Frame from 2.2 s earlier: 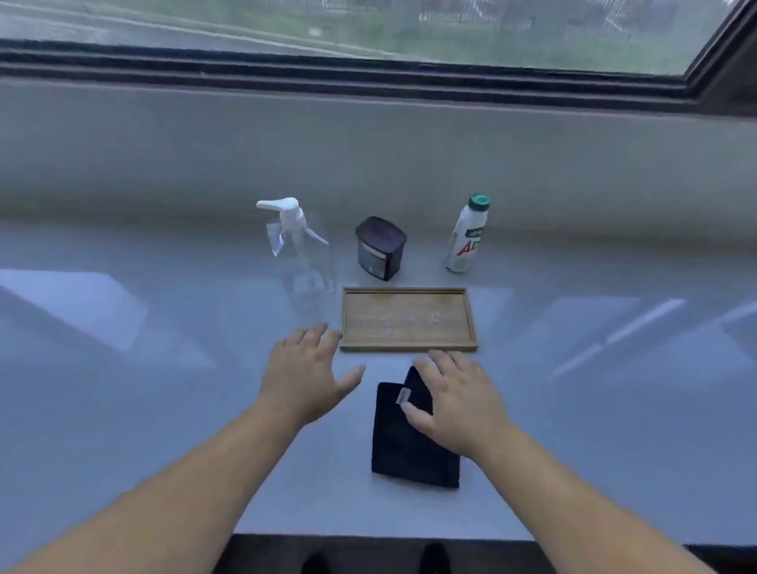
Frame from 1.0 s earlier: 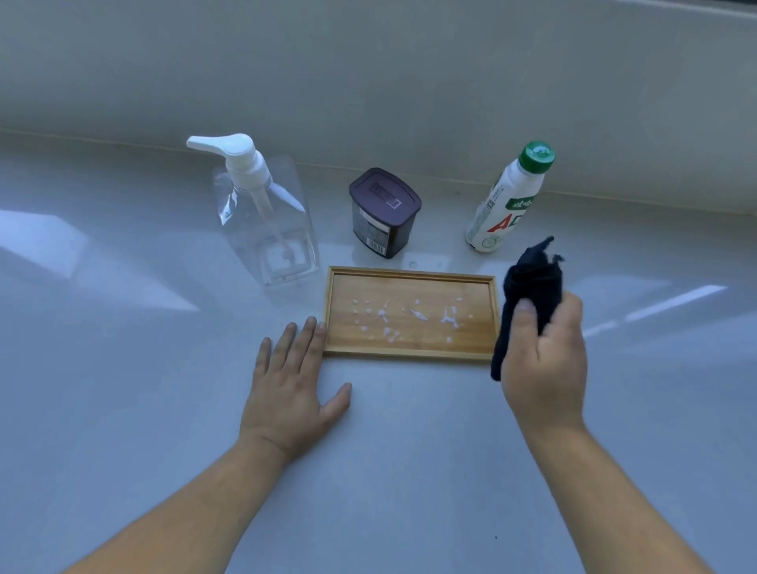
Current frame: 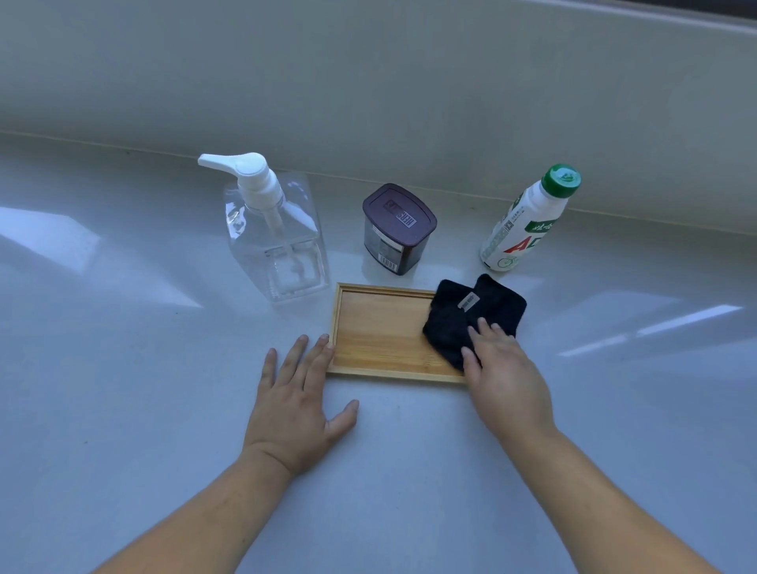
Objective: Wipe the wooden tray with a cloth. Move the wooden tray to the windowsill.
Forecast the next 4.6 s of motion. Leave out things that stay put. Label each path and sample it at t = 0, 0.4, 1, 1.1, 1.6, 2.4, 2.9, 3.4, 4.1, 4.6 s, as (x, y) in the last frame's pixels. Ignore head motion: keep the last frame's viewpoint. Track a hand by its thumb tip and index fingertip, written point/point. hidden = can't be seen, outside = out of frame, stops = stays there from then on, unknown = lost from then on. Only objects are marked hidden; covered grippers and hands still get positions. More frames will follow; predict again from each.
black cloth: (473, 317) (370, 297) (475, 326) (469, 322) (379, 332) (396, 459) (389, 433) stops
wooden tray: (414, 334) (414, 334) (414, 334) (414, 334) (414, 334) (414, 334) (420, 344) (500, 351) (663, 318) (650, 268)
left hand: (351, 399)/(324, 345) (355, 401)/(327, 341) (352, 399)/(326, 345) (351, 399)/(326, 345) (350, 399)/(326, 345) (337, 396)/(326, 347) (344, 346)/(337, 324) (438, 371)/(428, 354) (657, 291)/(608, 316) (653, 233)/(608, 268)
right hand: (469, 350)/(474, 329) (353, 324)/(357, 306) (473, 361)/(476, 345) (454, 357)/(458, 341) (379, 372)/(376, 350) (392, 530)/(400, 508) (521, 357)/(514, 355) (621, 365)/(600, 365) outside outside/(742, 263)

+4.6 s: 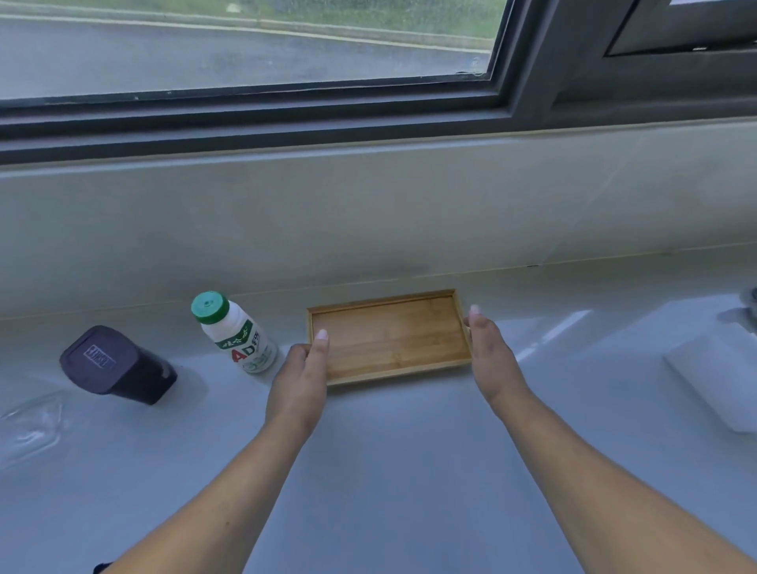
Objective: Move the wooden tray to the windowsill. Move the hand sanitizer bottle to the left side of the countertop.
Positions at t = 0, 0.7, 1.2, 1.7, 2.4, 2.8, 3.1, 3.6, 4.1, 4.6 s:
wooden tray: (389, 337) (385, 311) stops
clear pump sanitizer bottle: (26, 431) (26, 431) (26, 431) (26, 431) outside outside outside outside hidden hidden
left hand: (317, 332)/(324, 359) (320, 295)/(327, 328) (351, 364)/(339, 356) outside outside outside outside unknown
right hand: (479, 307)/(461, 316) (465, 274)/(451, 292) (434, 351)/(447, 330) (83, 488)/(85, 473) outside/(6, 433) outside outside outside unknown

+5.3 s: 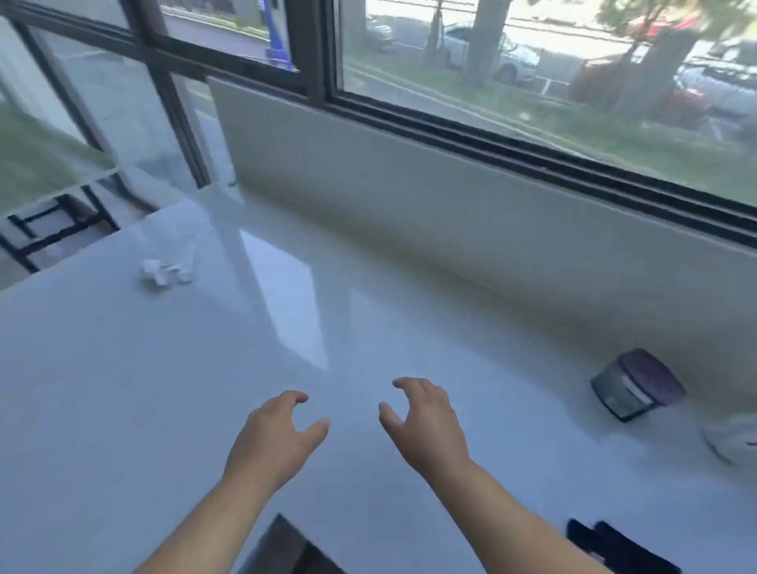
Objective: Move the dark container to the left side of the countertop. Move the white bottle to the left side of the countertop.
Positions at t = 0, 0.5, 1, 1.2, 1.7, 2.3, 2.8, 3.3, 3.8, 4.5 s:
dark purple lidded container: (636, 385) (636, 385) (651, 391) (636, 386) (380, 355) outside outside outside stops
white bottle with green cap: (733, 439) (733, 439) (733, 439) (733, 439) (733, 439) (733, 439) (733, 439) (733, 439) (733, 439) (727, 422)
left hand: (326, 417)/(306, 394) (695, 435)/(635, 369) (690, 409)/(663, 359) (672, 403)/(642, 357) (400, 374)/(369, 327) outside outside (54, 471)/(52, 447) (561, 415)/(539, 383) outside
right hand: (385, 402)/(396, 381) (706, 467)/(700, 457) (687, 427)/(676, 421) (661, 417)/(652, 407) (401, 383)/(391, 374) outside outside (110, 462)/(133, 448) (640, 459)/(637, 455) outside

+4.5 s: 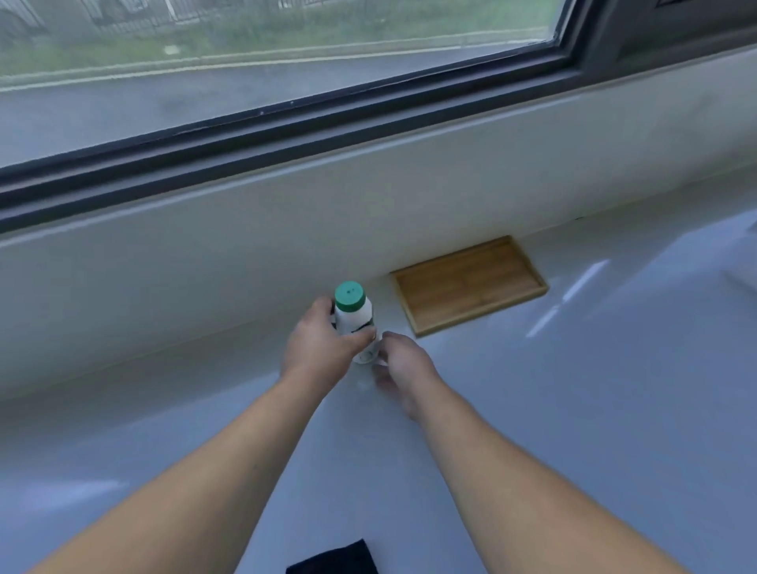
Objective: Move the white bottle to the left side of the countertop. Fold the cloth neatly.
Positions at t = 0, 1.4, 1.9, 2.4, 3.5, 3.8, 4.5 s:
black cloth: (337, 561) hidden hidden hidden outside (350, 572) (333, 449)

